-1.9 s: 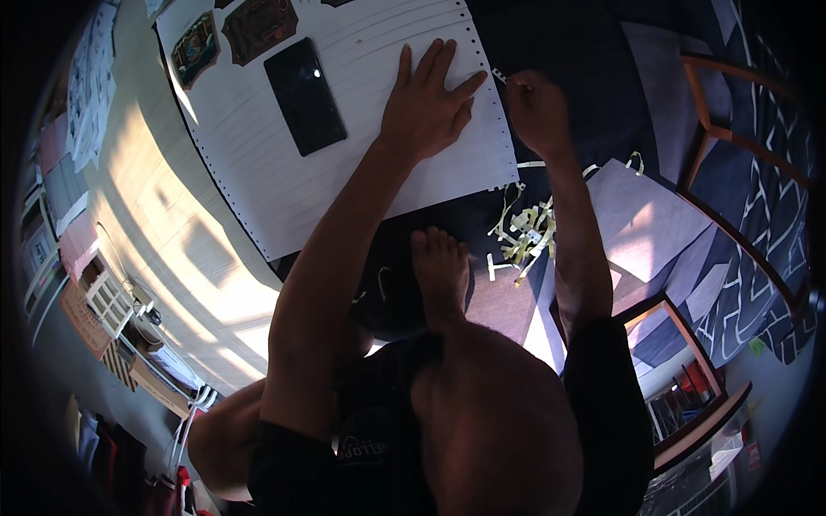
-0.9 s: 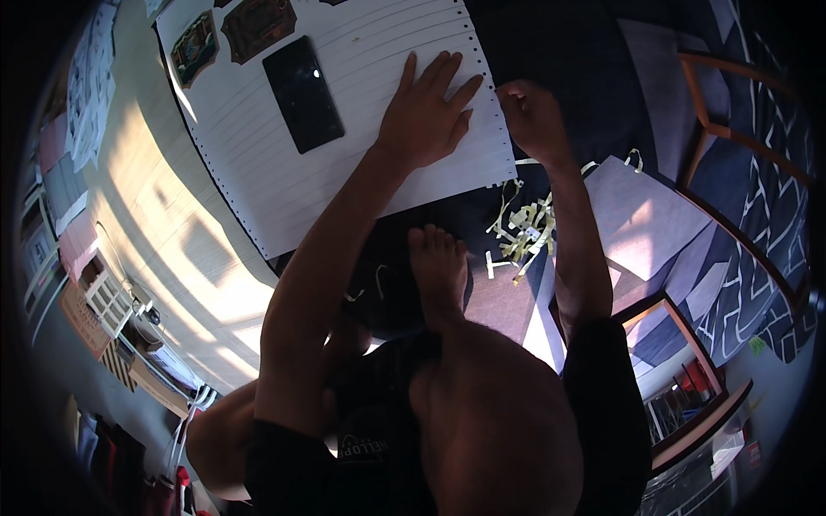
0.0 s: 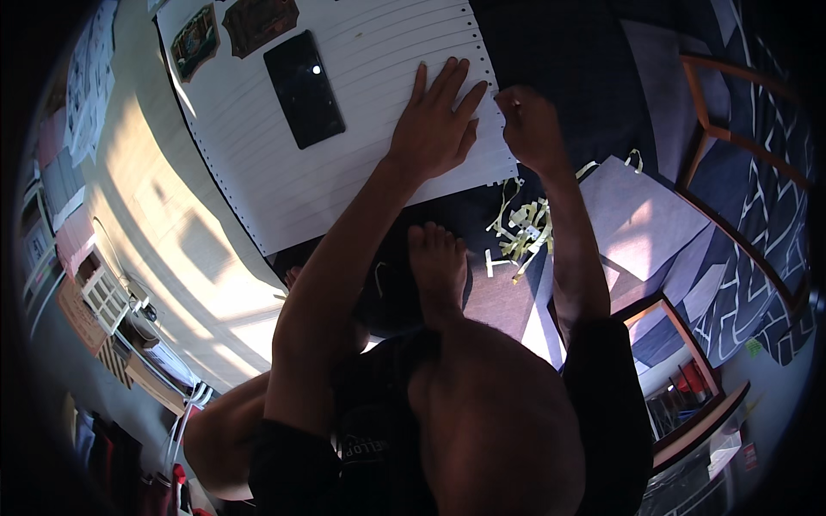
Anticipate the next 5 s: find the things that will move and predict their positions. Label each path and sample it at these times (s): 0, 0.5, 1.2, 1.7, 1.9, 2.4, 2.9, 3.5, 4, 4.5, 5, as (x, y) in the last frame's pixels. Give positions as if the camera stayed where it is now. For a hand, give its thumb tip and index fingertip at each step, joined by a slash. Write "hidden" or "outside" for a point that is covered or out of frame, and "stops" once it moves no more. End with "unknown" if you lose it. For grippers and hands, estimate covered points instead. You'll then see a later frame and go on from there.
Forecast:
small white perforated adhesive strip: (500, 92) (489, 104) (486, 108) hidden hidden hidden hidden hidden hidden hidden hidden
left hand: (471, 119)/(481, 85) (477, 111)/(474, 84) (476, 116)/(468, 85) (476, 124)/(485, 95) (478, 127)/(493, 98) (476, 125)/(487, 92) (478, 135)/(495, 107) (473, 113)/(466, 74) (463, 61)/(435, 22) (460, 60)/(432, 19) (464, 58)/(434, 13)
right hand: (503, 101)/(500, 98) (496, 119)/(490, 110) (497, 116)/(492, 115) (514, 107)/(508, 106) (513, 107)/(507, 107) (511, 117)/(507, 118) (503, 116)/(504, 116) (506, 76)/(521, 74) outside (489, 74)/(500, 73) (509, 88)/(517, 92)

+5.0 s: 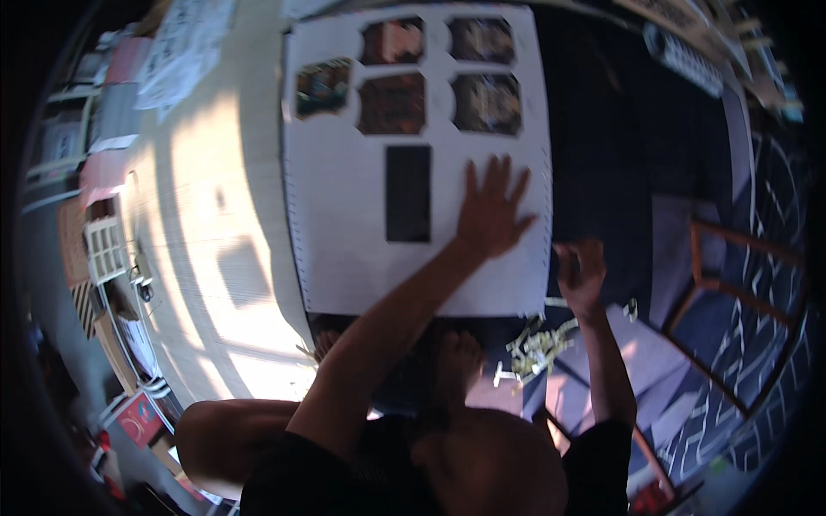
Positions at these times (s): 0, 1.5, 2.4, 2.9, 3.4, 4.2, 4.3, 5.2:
white perforated adhesive strip: hidden hidden outside outside outside (260, 65) (260, 50) (553, 158)
left hand: (531, 213)/(521, 168) (262, 129)/(223, 129) outside/(234, 2) (258, 1)/(234, 3) (258, 4)/(233, 2) outside outside/(224, 0) (232, 118)/(222, 102)
right hand: (557, 247)/(562, 252) (244, 51)/(250, 33) (243, 32)/(247, 23) outside outside (266, 105)/(275, 99) (262, 94)/(271, 87) (547, 205)/(547, 200)

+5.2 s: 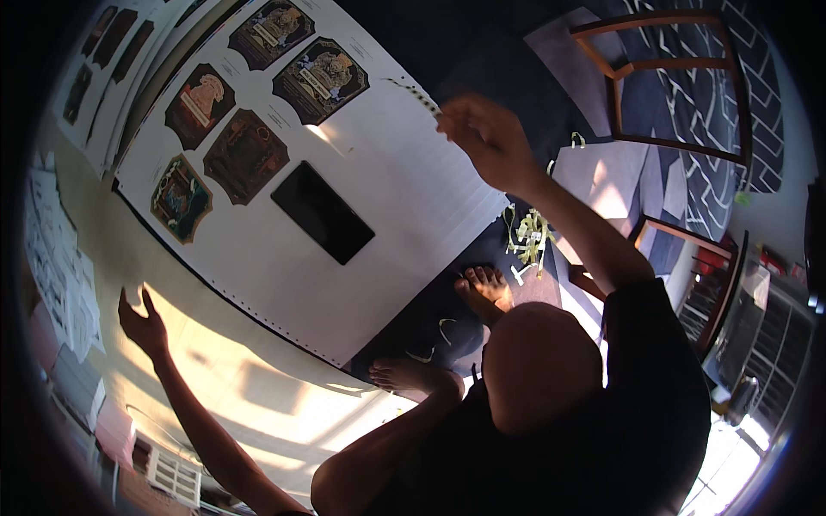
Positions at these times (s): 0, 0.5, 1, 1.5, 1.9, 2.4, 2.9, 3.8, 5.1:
white perforated adhesive strip: (423, 101) (463, 458) (482, 439) (489, 486) (450, 471) (447, 461) (479, 480) (482, 448) (476, 444)
left hand: (143, 291)/(125, 287) (338, 321)/(334, 289) (346, 333)/(356, 311) (363, 356)/(373, 335) (354, 358)/(361, 337) (364, 352)/(351, 329) (391, 359)/(362, 324) (413, 344)/(387, 313) (396, 340)/(379, 315)
right hand: (443, 126)/(439, 121) (425, 309)/(420, 303) (442, 311)/(432, 313) (422, 331)/(403, 314) (398, 342)/(386, 335) (396, 346)/(388, 339) (404, 336)/(392, 334) (406, 306)/(388, 300) (409, 319)/(401, 319)

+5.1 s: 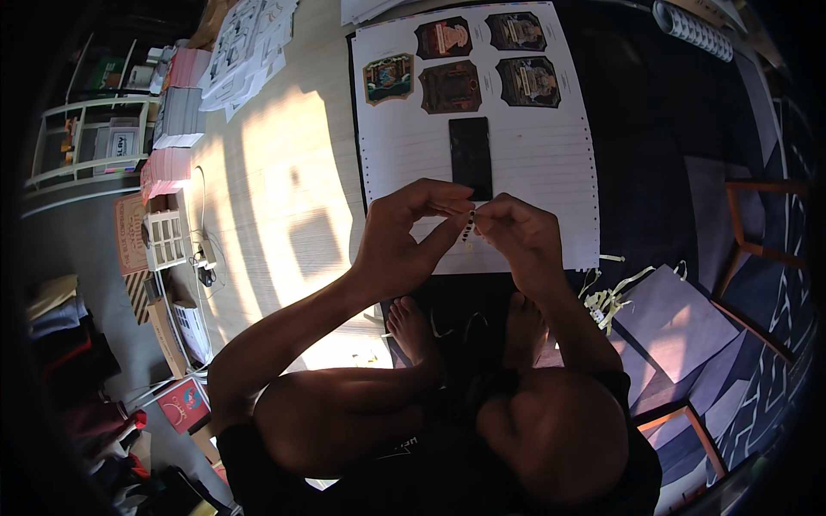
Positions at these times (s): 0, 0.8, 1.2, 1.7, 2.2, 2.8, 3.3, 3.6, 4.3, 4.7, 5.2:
white perforated adhesive strip: (469, 224) (471, 226) (499, 219) (479, 220) (488, 208) (474, 185) (462, 190) (459, 187) (454, 189) (463, 199) (463, 209)
left hand: (461, 221)/(467, 195) (455, 204)/(479, 197) (457, 248)/(468, 233) (443, 194)/(459, 242) (454, 188)/(459, 176) (457, 186)/(460, 164) (448, 189)/(448, 170) (448, 191)/(446, 173) (448, 198)/(454, 192) (451, 211)/(458, 199) (452, 218)/(461, 198)
right hand: (479, 223)/(474, 221) (483, 221)/(479, 217) (529, 202)/(523, 190) (521, 218)/(515, 208) (495, 194)/(488, 190) (485, 187)/(474, 182) (472, 198)/(465, 194) (472, 199)/(465, 197) (467, 214)/(462, 192) (466, 209)/(465, 208) (469, 209)/(464, 208)

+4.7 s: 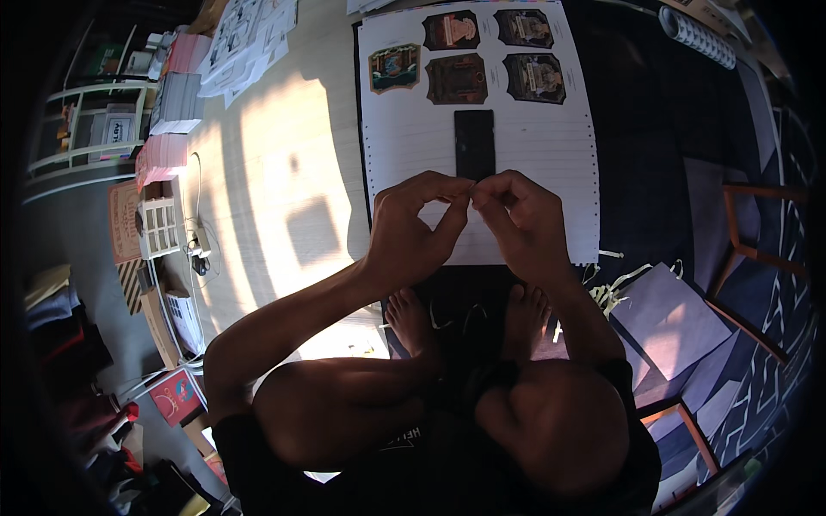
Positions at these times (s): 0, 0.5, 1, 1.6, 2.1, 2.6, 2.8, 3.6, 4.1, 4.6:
white perforated adhesive strip: (472, 188) (472, 198) (471, 200) (471, 201) (474, 199) (477, 211) (465, 184) (470, 198) (471, 245) (472, 248)
left hand: (461, 199)/(468, 188) (461, 207)/(471, 187) (460, 213)/(473, 190) (459, 213)/(473, 190) (462, 213)/(473, 191) (468, 195)/(468, 191) (452, 175)/(453, 174) (454, 186)/(457, 180) (472, 236)/(456, 151) (467, 252)/(465, 158)
right hand: (476, 198)/(474, 198) (479, 198)/(473, 198) (479, 203)/(475, 202) (481, 205)/(475, 203) (484, 209)/(478, 205) (481, 204)/(475, 203) (485, 209)/(479, 206) (508, 232)/(512, 231) (499, 233)/(459, 224) (487, 249)/(475, 246)

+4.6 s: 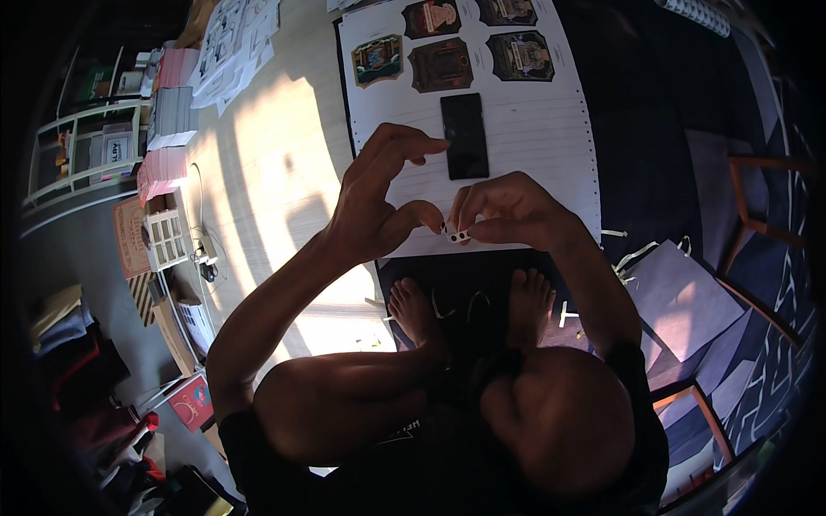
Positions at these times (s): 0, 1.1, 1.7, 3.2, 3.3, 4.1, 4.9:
white perforated adhesive strip: (456, 236) (432, 250) (614, 240) (603, 216) (601, 217) (605, 226) (600, 237)
left hand: (450, 240)/(441, 144) (422, 264)/(437, 147) (449, 201)/(467, 154) (585, 235)/(590, 203) (585, 234)/(590, 202) (590, 252)/(593, 215) (582, 256)/(592, 224)
right hand: (473, 236)/(460, 234) (457, 258)/(450, 250) (623, 247)/(618, 246) (610, 217)/(608, 221) (607, 220)/(606, 225) (611, 227)/(610, 233) (603, 235)/(601, 239)

